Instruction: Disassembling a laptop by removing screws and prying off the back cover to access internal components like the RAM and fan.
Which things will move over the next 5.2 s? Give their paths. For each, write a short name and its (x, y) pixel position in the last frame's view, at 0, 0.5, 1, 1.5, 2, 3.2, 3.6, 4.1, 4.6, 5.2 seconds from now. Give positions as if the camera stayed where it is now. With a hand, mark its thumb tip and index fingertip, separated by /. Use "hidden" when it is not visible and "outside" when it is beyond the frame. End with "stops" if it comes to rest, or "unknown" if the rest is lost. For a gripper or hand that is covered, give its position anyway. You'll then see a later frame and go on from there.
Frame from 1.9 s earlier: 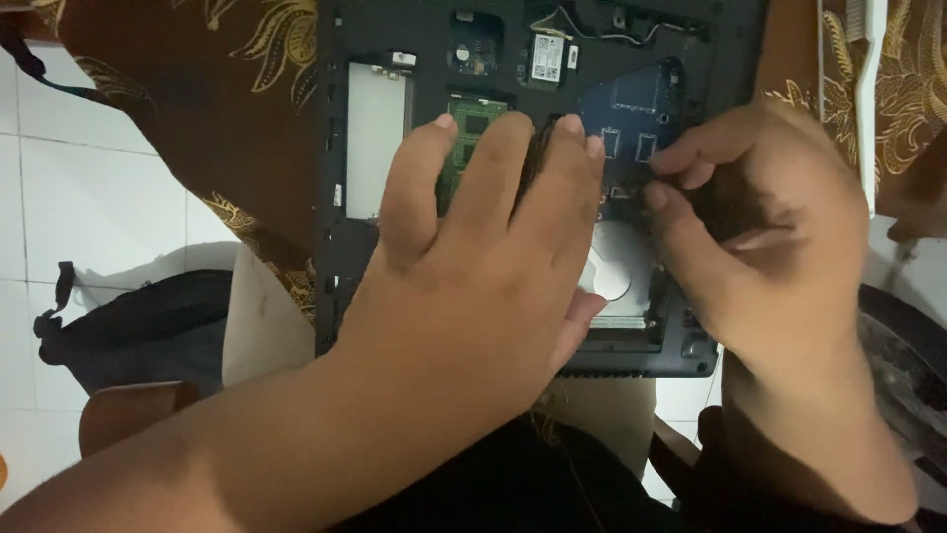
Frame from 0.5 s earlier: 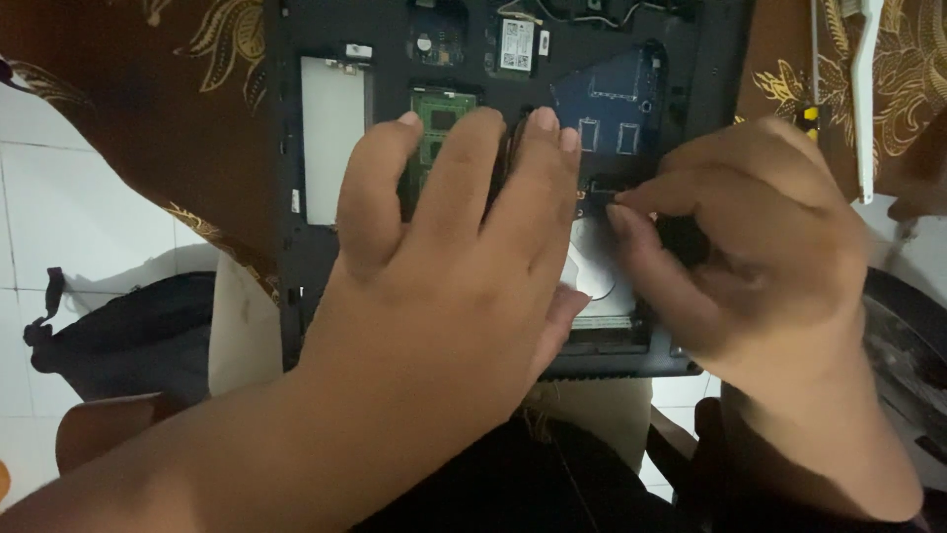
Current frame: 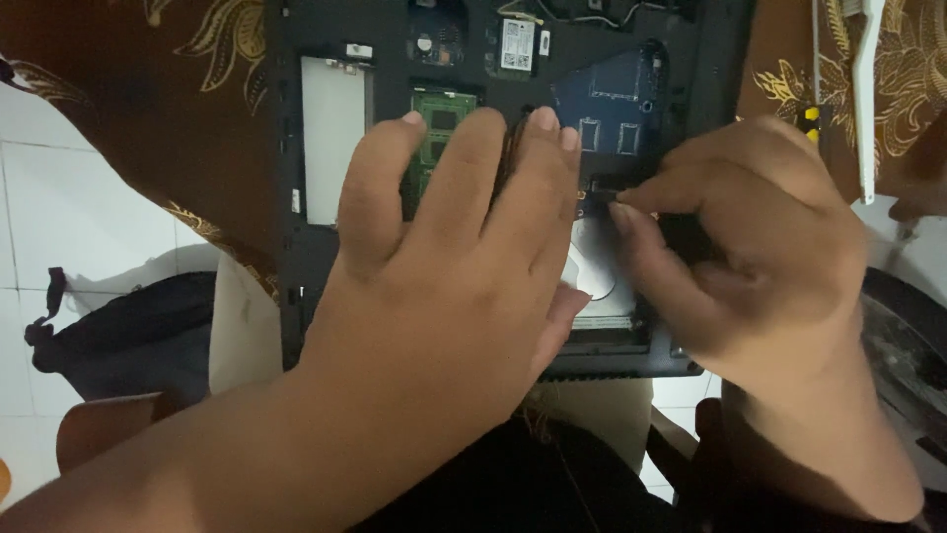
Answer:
small black ribbon cable connector: (604, 195) (608, 224) (617, 255) (641, 264) (651, 294) (632, 304) (687, 264) (659, 228) (620, 191) (606, 201)
left hand: (566, 270)/(561, 136) (565, 278)/(558, 134) (591, 271)/(571, 246) (622, 237)/(583, 281) (634, 274)/(595, 297) (614, 264)/(607, 295) (590, 294)/(573, 287) (569, 264)/(591, 180) (542, 262)/(560, 155) (484, 184)/(517, 183)
right hand: (622, 198)/(638, 208) (621, 222)/(639, 238) (620, 266)/(642, 276) (630, 256)/(658, 247) (656, 273)/(677, 299) (658, 298)/(650, 313) (717, 255)/(719, 259) (667, 242)/(692, 218) (642, 216)/(641, 202) (622, 206)/(622, 224)

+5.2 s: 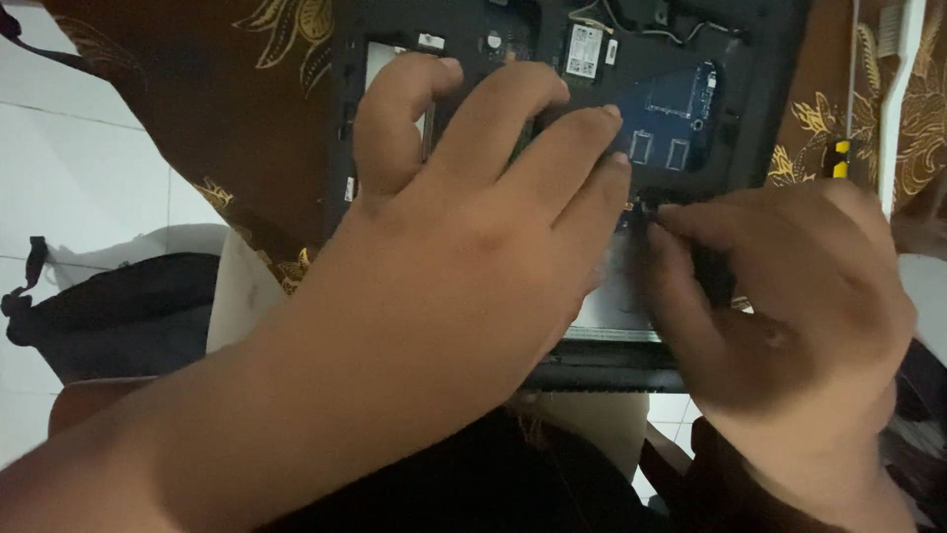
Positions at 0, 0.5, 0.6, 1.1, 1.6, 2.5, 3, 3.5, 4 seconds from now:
left hand: (542, 190)/(572, 192) (552, 186)/(581, 178) (554, 190)/(585, 171) (526, 195)/(580, 177) (522, 200)/(580, 176) (530, 208)/(591, 165) (525, 208)/(592, 157) (535, 204)/(594, 147) (546, 196)/(596, 148)
right hand: (663, 222)/(663, 240) (670, 219)/(662, 228) (663, 217)/(659, 226) (658, 217)/(656, 248) (658, 213)/(650, 239) (676, 223)/(649, 227) (664, 220)/(654, 224) (672, 212)/(645, 248) (685, 220)/(643, 228)

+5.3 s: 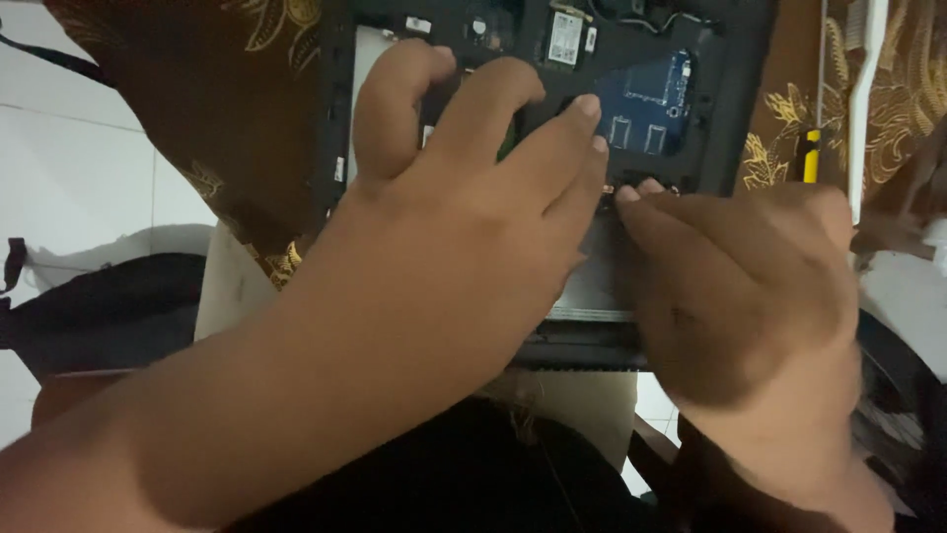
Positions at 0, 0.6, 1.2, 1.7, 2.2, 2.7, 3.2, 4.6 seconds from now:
left hand: (554, 188)/(577, 153) (523, 182)/(576, 134) (524, 177)/(566, 136) (522, 180)/(571, 129) (529, 174)/(562, 140) (524, 178)/(564, 142) (511, 181)/(571, 130) (538, 194)/(570, 127)
right hand: (654, 216)/(630, 209) (654, 197)/(651, 200) (679, 200)/(644, 194) (676, 206)/(642, 191) (676, 215)/(639, 197) (679, 223)/(641, 200) (656, 182)/(644, 203) (653, 210)/(648, 217)

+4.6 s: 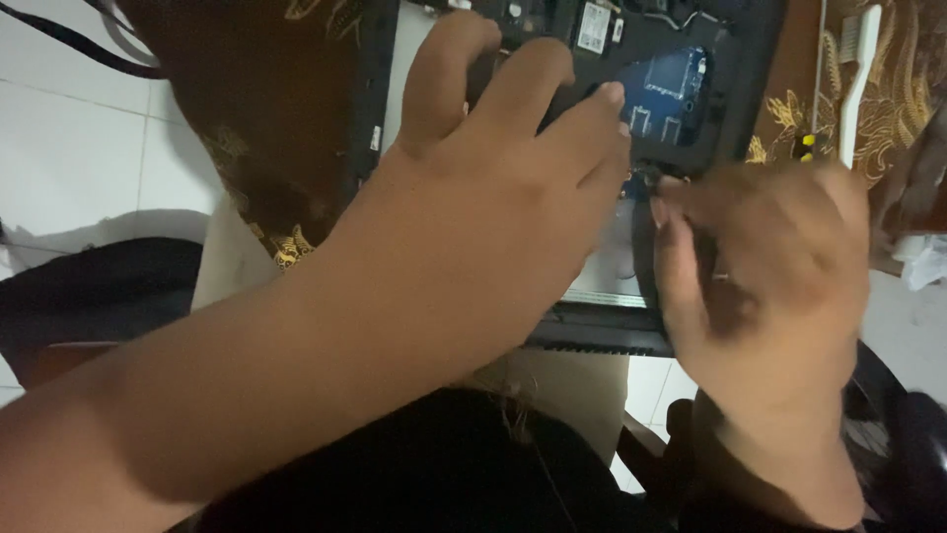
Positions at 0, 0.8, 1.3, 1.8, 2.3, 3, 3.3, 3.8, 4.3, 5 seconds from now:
small black ribbon cable connector: (651, 185) (660, 240) (676, 269) (670, 265) (670, 286) (684, 296) (697, 306) (697, 309) (698, 313) (695, 304)
left hand: (570, 181)/(604, 118) (649, 243)/(648, 253) (668, 281)/(665, 266) (652, 280)/(651, 264) (658, 275)/(650, 274) (665, 244)/(636, 290) (705, 259)/(647, 301) (692, 244)/(649, 302) (698, 265)/(656, 301) (687, 265)/(637, 309)
right hand: (674, 202)/(667, 210) (668, 251)/(676, 223) (697, 262)/(695, 307) (689, 256)/(702, 266) (686, 275)/(704, 311) (684, 272)/(698, 301) (697, 273)/(706, 314) (689, 282)/(698, 321) (695, 278)/(703, 319) (680, 280)/(693, 290)

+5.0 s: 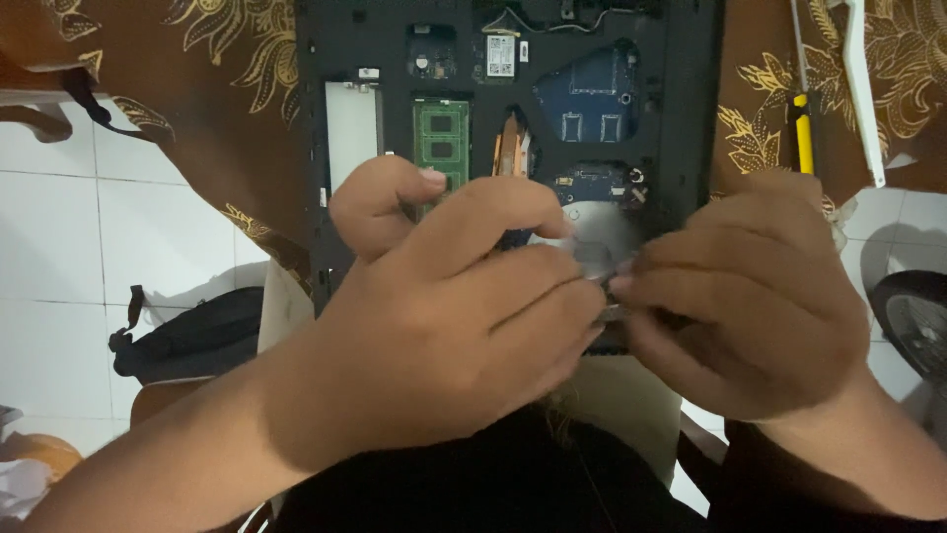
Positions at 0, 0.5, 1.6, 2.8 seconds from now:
small black ribbon cable connector: (611, 306) (589, 259) (599, 252) (679, 187)
left hand: (559, 273)/(531, 319) (554, 247)/(549, 266) (584, 230)/(571, 251) (540, 274)/(538, 121)
right hand: (618, 281)/(630, 290) (599, 277)/(625, 238) (607, 265)/(619, 242) (670, 201)/(719, 200)

